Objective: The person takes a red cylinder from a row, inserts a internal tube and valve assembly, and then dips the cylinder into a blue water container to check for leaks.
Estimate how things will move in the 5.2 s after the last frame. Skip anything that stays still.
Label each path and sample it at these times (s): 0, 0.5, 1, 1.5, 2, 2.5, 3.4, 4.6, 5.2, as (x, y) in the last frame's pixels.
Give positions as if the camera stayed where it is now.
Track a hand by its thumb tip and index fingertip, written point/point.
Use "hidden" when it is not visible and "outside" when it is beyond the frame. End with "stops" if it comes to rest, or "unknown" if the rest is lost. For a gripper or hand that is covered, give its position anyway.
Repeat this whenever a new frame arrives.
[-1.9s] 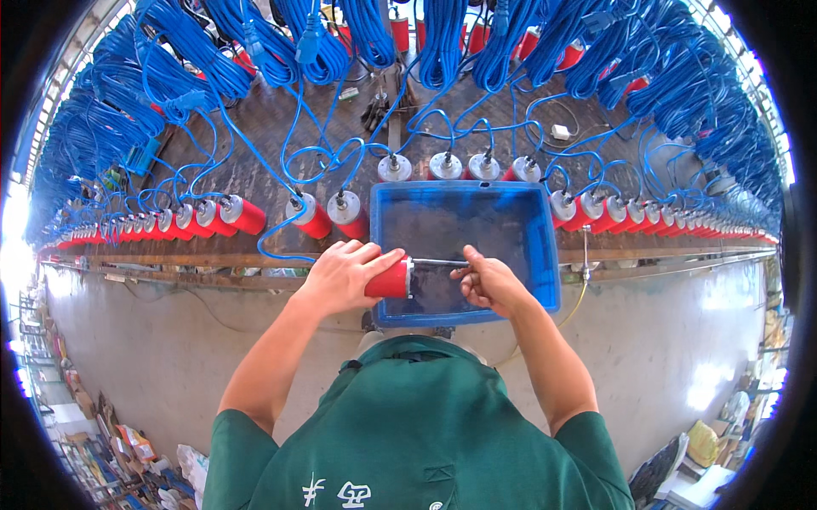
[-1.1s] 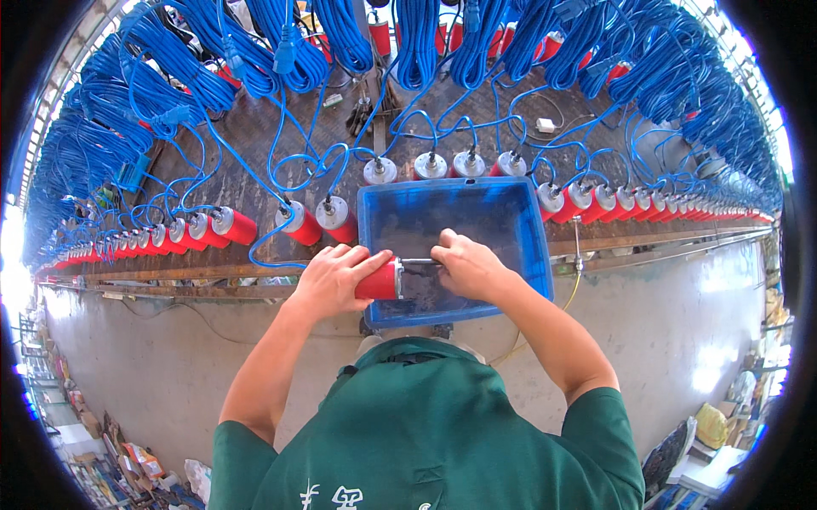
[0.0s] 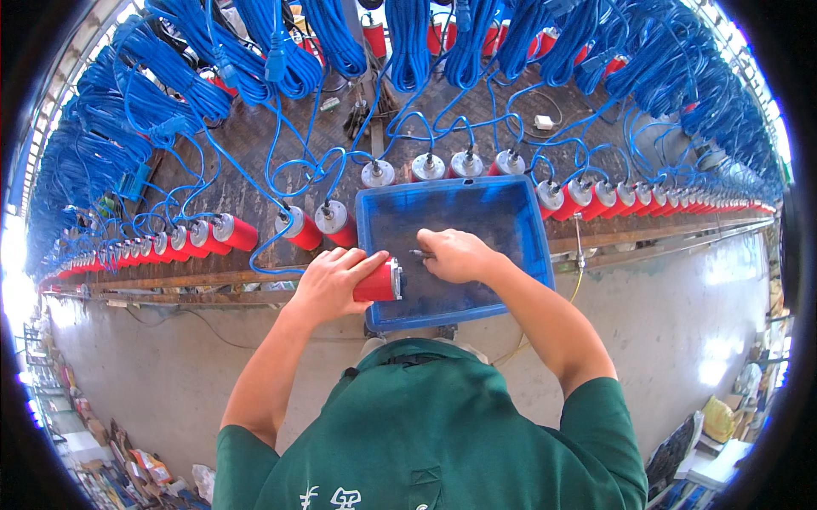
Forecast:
red cylinder with silver caps and blue cord: (369, 279) (365, 281) (363, 279) (355, 283) (255, 255) (270, 231) (262, 226) stops
red cylinder with silver caps and blue cord: (299, 228) (299, 228) (299, 228) (299, 228) (299, 228) (299, 228) (299, 228) (339, 277) (352, 276)
thin metal tube with valve: (423, 254) (413, 274) (412, 270) (403, 280) (451, 295) (449, 301) (468, 296) (458, 287) (421, 284)
left hand: (369, 298)/(387, 248) (345, 257)/(328, 228) (288, 285)/(295, 289) (334, 280)/(340, 265) (267, 259)/(245, 236) (291, 231)/(259, 208) (314, 239)/(279, 216) (310, 262)/(324, 260) (320, 261)/(338, 260)
right hand: (426, 262)/(428, 245) (391, 294)/(392, 256) (389, 289)/(390, 256) (376, 300)/(379, 257) (427, 294)/(432, 264) (435, 304)/(441, 282) (467, 294)/(466, 290) (470, 302)/(466, 283) (431, 289)/(424, 276)

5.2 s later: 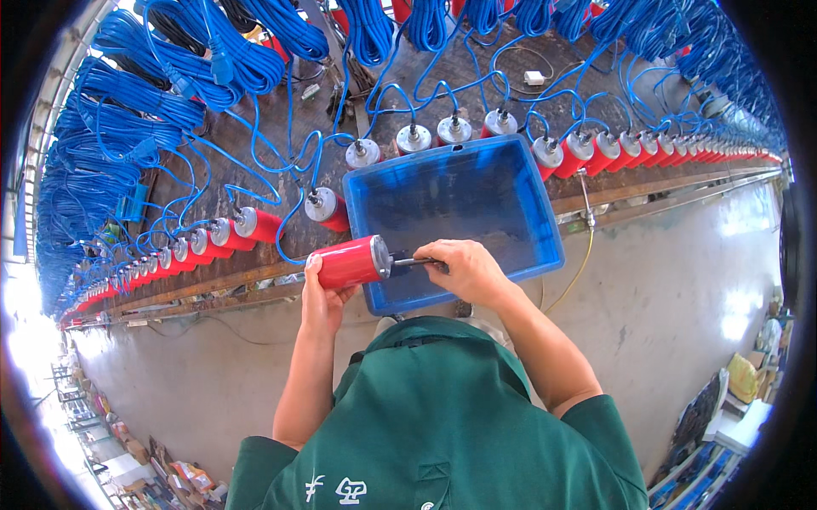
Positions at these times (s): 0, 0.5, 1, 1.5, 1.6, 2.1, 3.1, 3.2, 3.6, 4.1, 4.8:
right hand: (429, 265)/(420, 253) (432, 273)/(421, 257) (444, 261)/(434, 254) (440, 242)/(445, 256) (439, 241)/(446, 256) (440, 244)/(454, 263) (422, 240)/(424, 242) (425, 252)/(429, 245) (424, 241)/(434, 248) (428, 255)/(431, 250) (423, 239)/(418, 242)

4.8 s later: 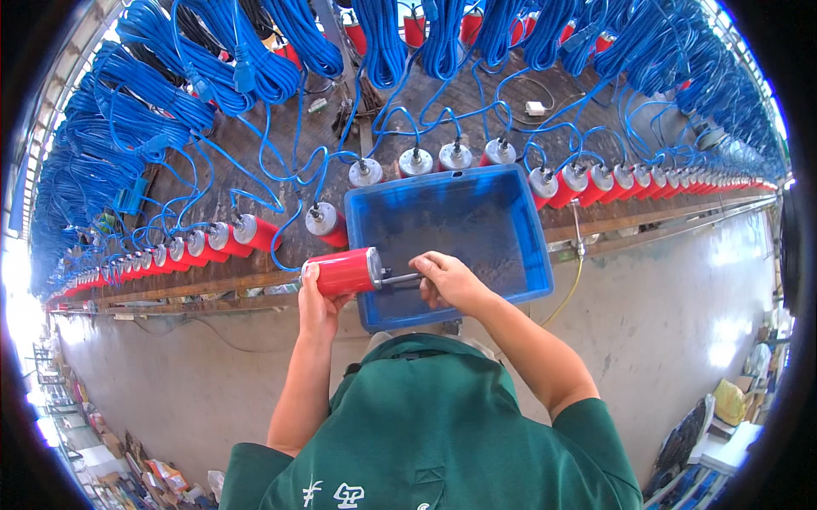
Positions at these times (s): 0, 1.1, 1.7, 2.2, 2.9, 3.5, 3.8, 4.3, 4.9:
red cylinder with silver caps and blue cord: (343, 273) (359, 267) (361, 267) (360, 263) (346, 264) (350, 265) (390, 260) (450, 246) (431, 249)
thin metal tube with valve: (407, 278) (447, 267) (438, 263) (432, 258) (411, 261) (418, 263) (456, 257) (498, 248) (479, 241)
metal air nozzle on yellow hose: (577, 229) (577, 229) (575, 230) (582, 251) (463, 284) (491, 279) (630, 252) (602, 250) (589, 225)
left hand: (311, 259)/(329, 255) (300, 261)/(319, 256) (297, 262)/(315, 258) (305, 259)/(323, 256) (310, 257)/(330, 254) (316, 257)/(331, 254) (353, 255)/(344, 250) (407, 234)/(401, 235) (403, 271)/(393, 263)
right hand: (418, 259)/(414, 262) (415, 286)/(417, 261) (571, 231)/(577, 227) (574, 226)/(572, 204) (451, 240)/(441, 247) (475, 249)/(472, 241) (606, 249)/(603, 251) (592, 259)/(594, 253) (584, 241)/(585, 224)

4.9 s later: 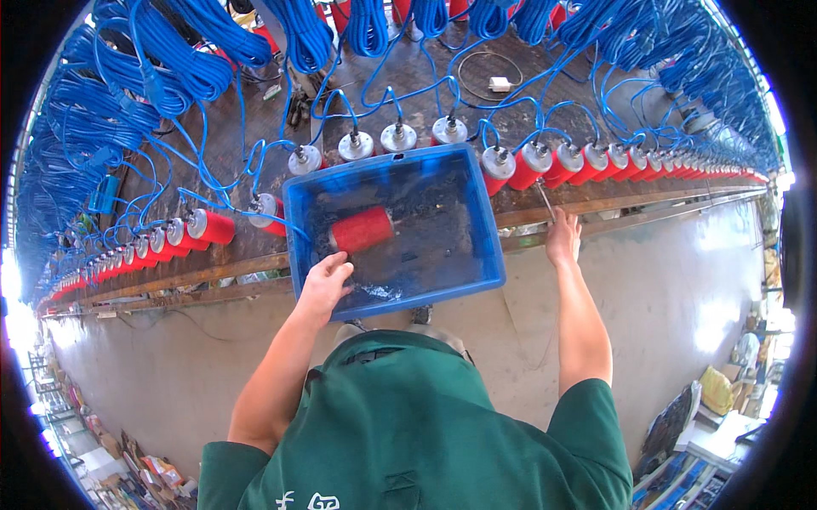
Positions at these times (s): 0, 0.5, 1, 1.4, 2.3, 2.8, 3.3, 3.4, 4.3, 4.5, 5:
red cylinder with silver caps and blue cord: (361, 231) (361, 231) (361, 231) (361, 231) (361, 231) (361, 231) (361, 231) (361, 231) (359, 240) (361, 238) (342, 237)
thin metal tube with valve: (408, 218) (408, 218) (408, 218) (408, 218) (408, 218) (408, 218) (408, 218) (408, 218) (406, 239) (412, 236) (396, 249)
left hand: (348, 260)/(343, 251) (366, 285)/(361, 263) (366, 289)/(363, 268) (358, 288)/(356, 266) (355, 280)/(354, 260) (342, 285)/(342, 265) (348, 301)/(353, 283) (348, 302)/(352, 286) (364, 260)/(368, 221) (363, 259)/(366, 216) (329, 255)/(352, 205)
right hand: (554, 224)/(555, 206) (511, 238)/(515, 223) (502, 240)/(505, 222) (449, 330)/(462, 328) (339, 432)/(347, 374) (448, 352)/(457, 353) (487, 354)/(486, 366) (483, 366)/(481, 378) (485, 362)/(479, 372) (482, 370)/(476, 378) (517, 302)/(512, 310)

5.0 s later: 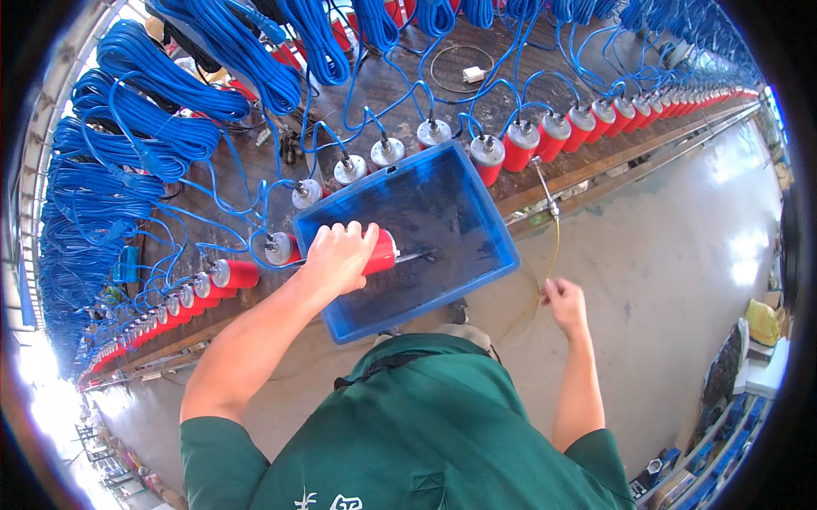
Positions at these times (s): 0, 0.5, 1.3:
red cylinder with silver caps and blue cord: (361, 255) (322, 283) (319, 292)
thin metal tube with valve: (415, 255) (384, 271) (380, 275)
left hand: (355, 275)/(367, 224) (339, 299)/(335, 243) (340, 301)/(330, 250)
right hand: (545, 280)/(542, 289) (406, 262)/(428, 260) (404, 265)/(396, 244)

